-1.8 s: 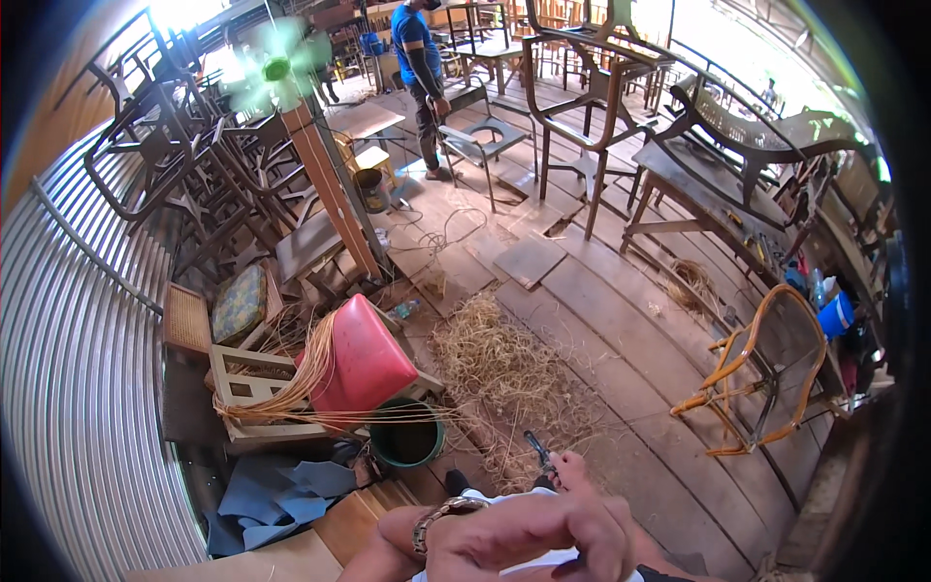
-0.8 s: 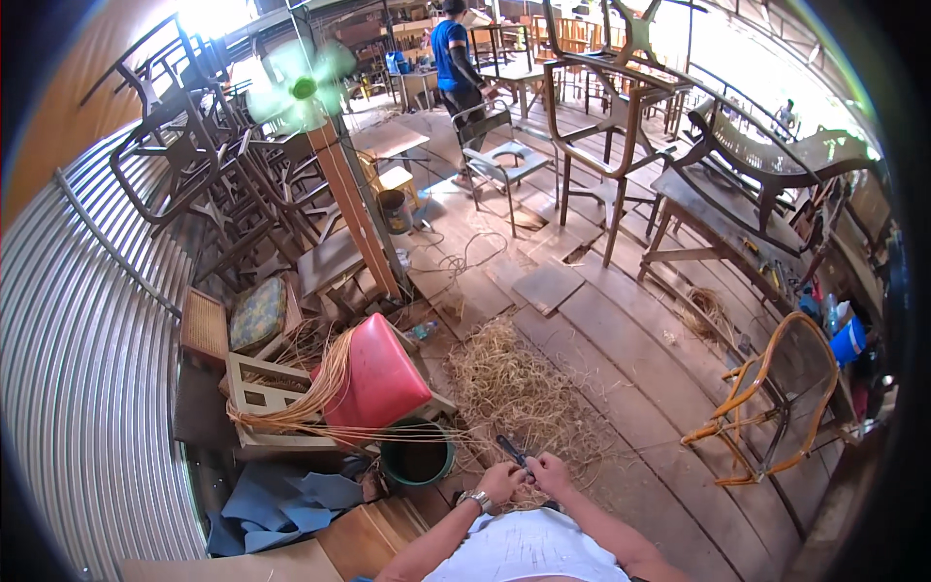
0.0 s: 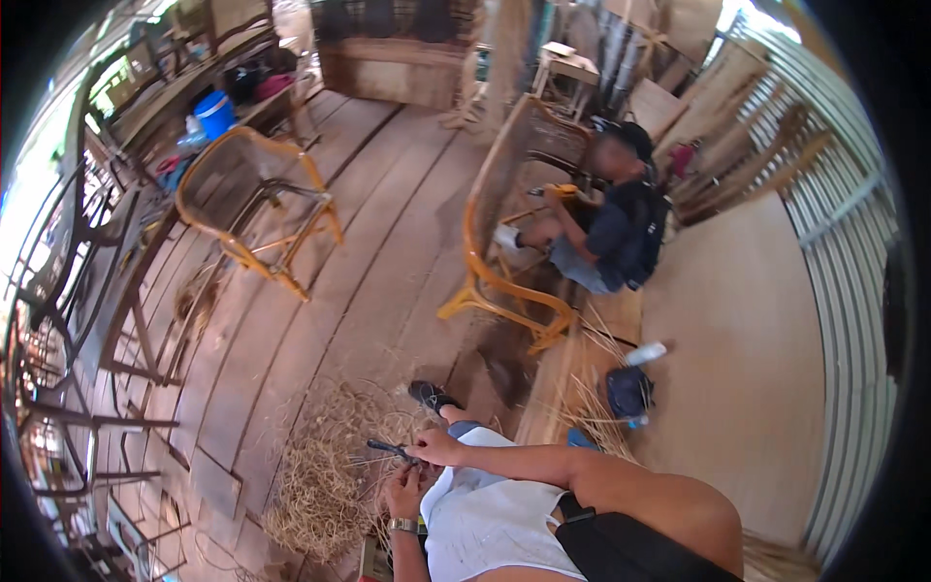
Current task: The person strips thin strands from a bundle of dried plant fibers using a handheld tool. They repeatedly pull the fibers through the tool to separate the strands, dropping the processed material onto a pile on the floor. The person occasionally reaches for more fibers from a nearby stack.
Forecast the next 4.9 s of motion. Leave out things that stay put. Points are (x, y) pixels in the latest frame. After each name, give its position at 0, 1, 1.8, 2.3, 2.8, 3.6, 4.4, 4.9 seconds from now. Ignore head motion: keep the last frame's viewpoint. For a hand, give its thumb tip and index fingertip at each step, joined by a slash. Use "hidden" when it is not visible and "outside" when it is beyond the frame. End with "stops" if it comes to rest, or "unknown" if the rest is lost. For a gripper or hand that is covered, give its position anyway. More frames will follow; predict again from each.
dark metal spokeshave: (400, 453) (414, 478) (418, 483) (420, 499) (431, 475) (419, 466) (341, 508) (239, 401)
thin rattan strand: (407, 463) (419, 485) (424, 490) (429, 502) (439, 478) hidden (371, 519) (351, 494)
left hand: (414, 469)/(418, 468) (425, 484)/(428, 489) (428, 490)/(433, 497) (430, 504)/(436, 510) (443, 480)/(450, 487) (435, 474)/(440, 479) (397, 536)/(412, 535) (481, 575)/(481, 579)
right hand: (405, 449)/(417, 455) (418, 476)/(433, 478) (423, 478)/(434, 484) (421, 492)/(433, 492) (435, 470)/(450, 472) (426, 463)/(441, 468) (334, 500)/(342, 492) (236, 395)/(248, 388)

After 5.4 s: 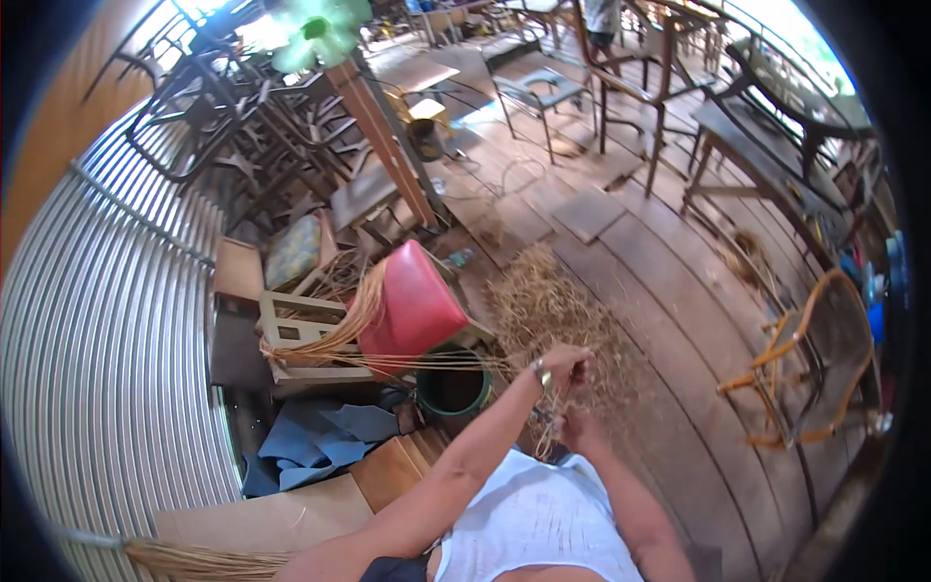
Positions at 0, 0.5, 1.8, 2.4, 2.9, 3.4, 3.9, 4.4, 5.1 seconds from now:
dark metal spokeshave: (551, 419) (560, 412) (528, 416) (527, 450) (525, 432) (571, 416) (587, 423) (612, 394) (635, 407)
thin rattan strand: (567, 396) (552, 402) (537, 424) (535, 433) (539, 424) (543, 428) (546, 435) (566, 429) (539, 438)
left hand: (587, 347)/(590, 362) (537, 402)/(542, 413) (520, 448)/(521, 451) (529, 439)/(534, 448) (527, 430)/(528, 434) (515, 392)/(526, 400) (508, 431)/(499, 437) (523, 455)/(526, 451) (470, 456)/(463, 457)
right hand: (565, 418)/(568, 415) (573, 414)/(574, 422) (540, 415)/(544, 425) (526, 459)/(534, 448) (541, 438)/(547, 438) (576, 419)/(581, 424) (594, 423)/(596, 432) (623, 395)/(619, 404) (645, 408)/(650, 410)

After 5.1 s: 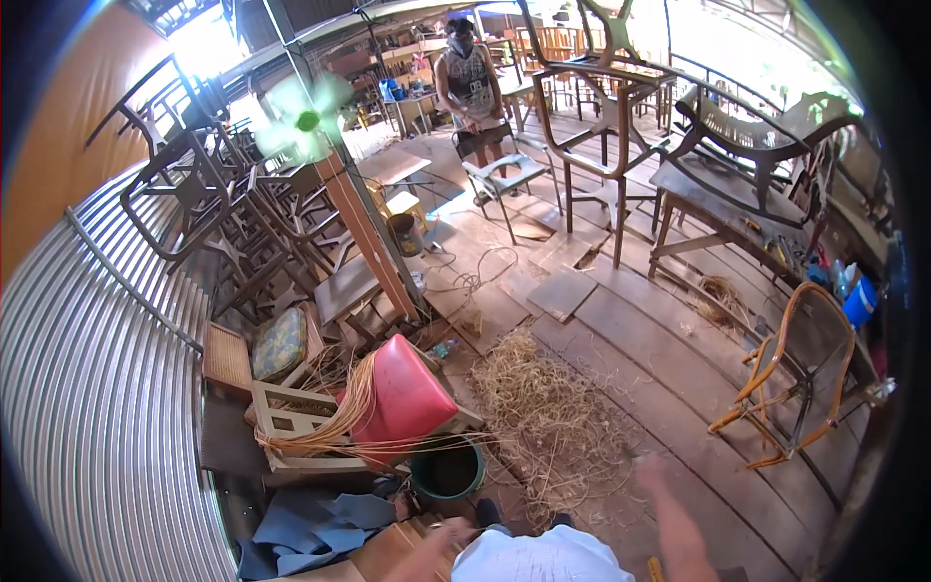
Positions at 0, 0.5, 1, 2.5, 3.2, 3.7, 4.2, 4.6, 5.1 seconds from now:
dark metal spokeshave: (631, 466) (601, 472) (626, 450) (552, 452) (553, 465) (543, 472) (661, 402) (580, 454) (678, 429)
thin rattan strand: (542, 507) (523, 515) (513, 518) (555, 464) (557, 472) (552, 475) (565, 474) (557, 485) (557, 504)
left hand: (473, 533)/(466, 534) (473, 529)/(470, 535) (405, 549)/(396, 551) (550, 475)/(548, 476) (551, 482)/(547, 482) (545, 483)/(540, 491) (438, 531)/(433, 539) (530, 486)/(523, 484) (407, 552)/(402, 560)
right hand: (641, 464)/(646, 466) (607, 473)/(613, 479) (633, 453)/(638, 457) (563, 457)/(567, 461) (562, 466)/(563, 473) (553, 469)/(558, 480) (668, 401)/(669, 412) (587, 451)/(588, 466) (684, 424)/(681, 437)

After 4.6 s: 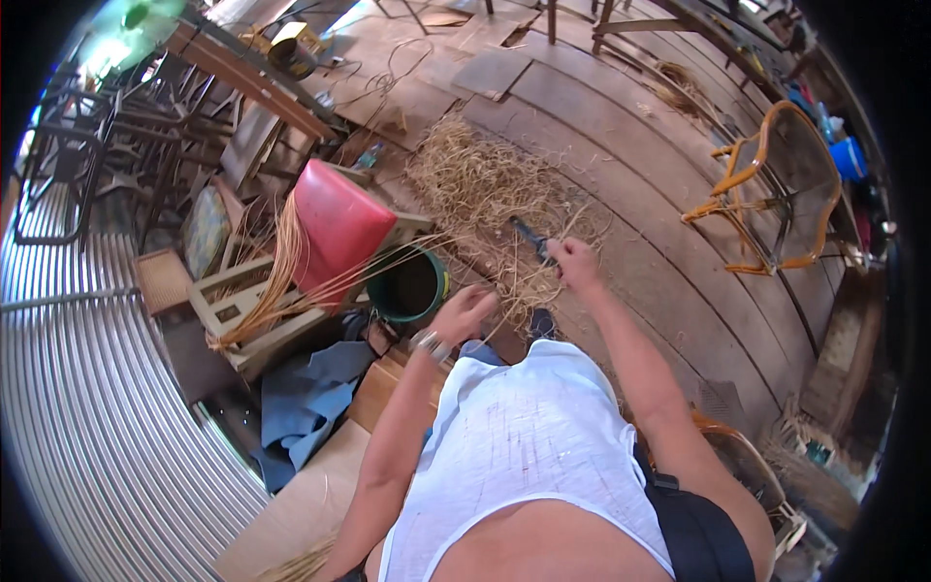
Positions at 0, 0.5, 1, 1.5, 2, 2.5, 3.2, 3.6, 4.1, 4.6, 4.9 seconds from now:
dark metal spokeshave: (543, 247) (654, 214) (525, 274) (752, 217) (495, 273) (636, 198) (708, 201) (595, 262) (511, 294) (513, 280) (491, 294)
thin rattan strand: (524, 288) (529, 313) (533, 283) (450, 340) (487, 317) (479, 307) (452, 268) (448, 259) (528, 239) (524, 297) (501, 291)
left hand: (491, 297)/(484, 294) (386, 408)/(385, 418) (513, 300)/(512, 307) (315, 459)/(304, 460) (476, 345)/(475, 345) (366, 367)/(367, 370) (315, 348)/(319, 348) (444, 220)/(449, 223) (535, 169)/(535, 167) (521, 299)/(521, 310) (494, 306)/(491, 311)
right hand: (551, 242)/(556, 261) (660, 209)/(660, 225) (533, 270)/(539, 285) (755, 213)/(750, 227) (505, 269)/(510, 271) (644, 192)/(646, 199) (713, 201)/(715, 209) (608, 259)/(612, 259) (525, 297)/(531, 299) (523, 275)/(528, 288) (499, 289)/(505, 300)

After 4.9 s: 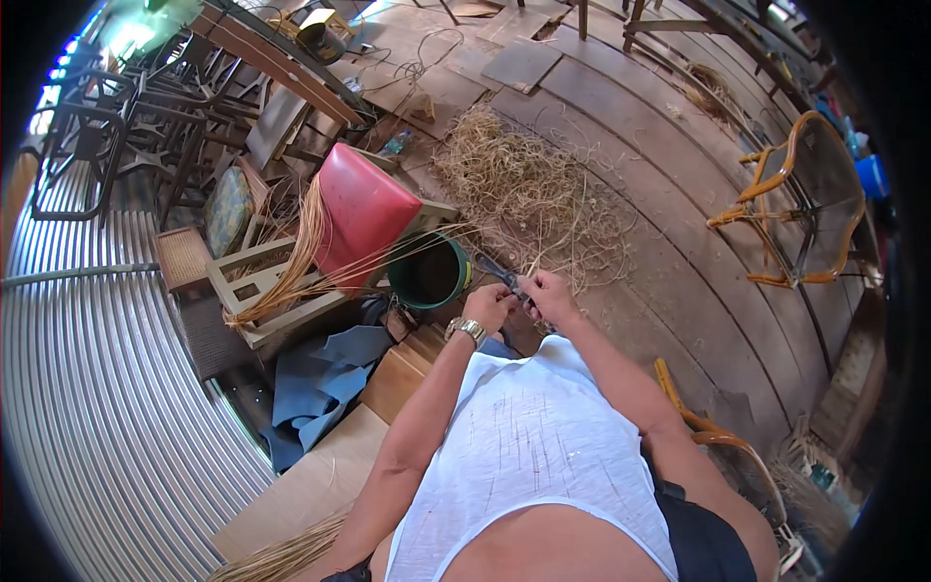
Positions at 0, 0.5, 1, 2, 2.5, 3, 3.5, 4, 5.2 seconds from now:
dark metal spokeshave: (514, 284) (509, 294) (513, 274) (551, 276) (629, 236) (592, 240) (555, 313) (570, 317) (644, 282)
thin rattan strand: (524, 282) (519, 285) (512, 291) (548, 272) (555, 268) (575, 242) (559, 272) (518, 238) (396, 284)
left hand: (516, 297)/(512, 302) (513, 306)/(507, 310) (496, 312)/(487, 321) (537, 296)/(539, 297) (504, 325)/(497, 330) (430, 304)/(432, 307) (528, 235)/(536, 251) (512, 240)/(521, 257) (400, 300)/(405, 300)
right hand: (521, 280)/(527, 292) (513, 290)/(524, 301) (520, 267)/(529, 281) (559, 271)/(563, 282) (628, 232)/(626, 243) (601, 237)/(605, 241) (563, 310)/(566, 306) (578, 313)/(581, 315) (656, 281)/(663, 288)

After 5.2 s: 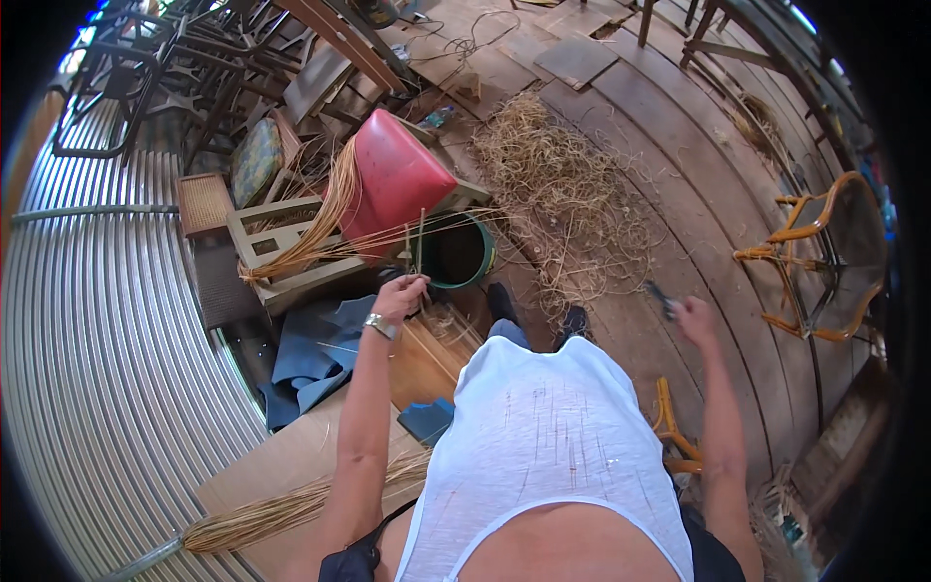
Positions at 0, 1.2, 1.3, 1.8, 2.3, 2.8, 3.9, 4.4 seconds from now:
dark metal spokeshave: (665, 304) (636, 285) (619, 284) (580, 307) (576, 290) (571, 294) (782, 273) (671, 300)
thin rattan strand: (422, 262) (494, 251) (511, 259) (566, 266) (577, 307) (582, 300) (518, 335) (300, 459)
left hand: (424, 278)/(428, 279) (359, 263)/(378, 265) (439, 254)/(460, 264) (563, 277)/(565, 280) (573, 311)/(570, 316) (574, 316)/(571, 320) (279, 362)/(286, 369) (209, 485)/(219, 484)
right hand: (677, 305)/(682, 314) (646, 284)/(642, 295) (625, 285)/(623, 295) (592, 302)/(597, 305) (587, 292)/(595, 293) (582, 293)/(584, 307) (785, 270)/(783, 283) (671, 283)/(681, 293)

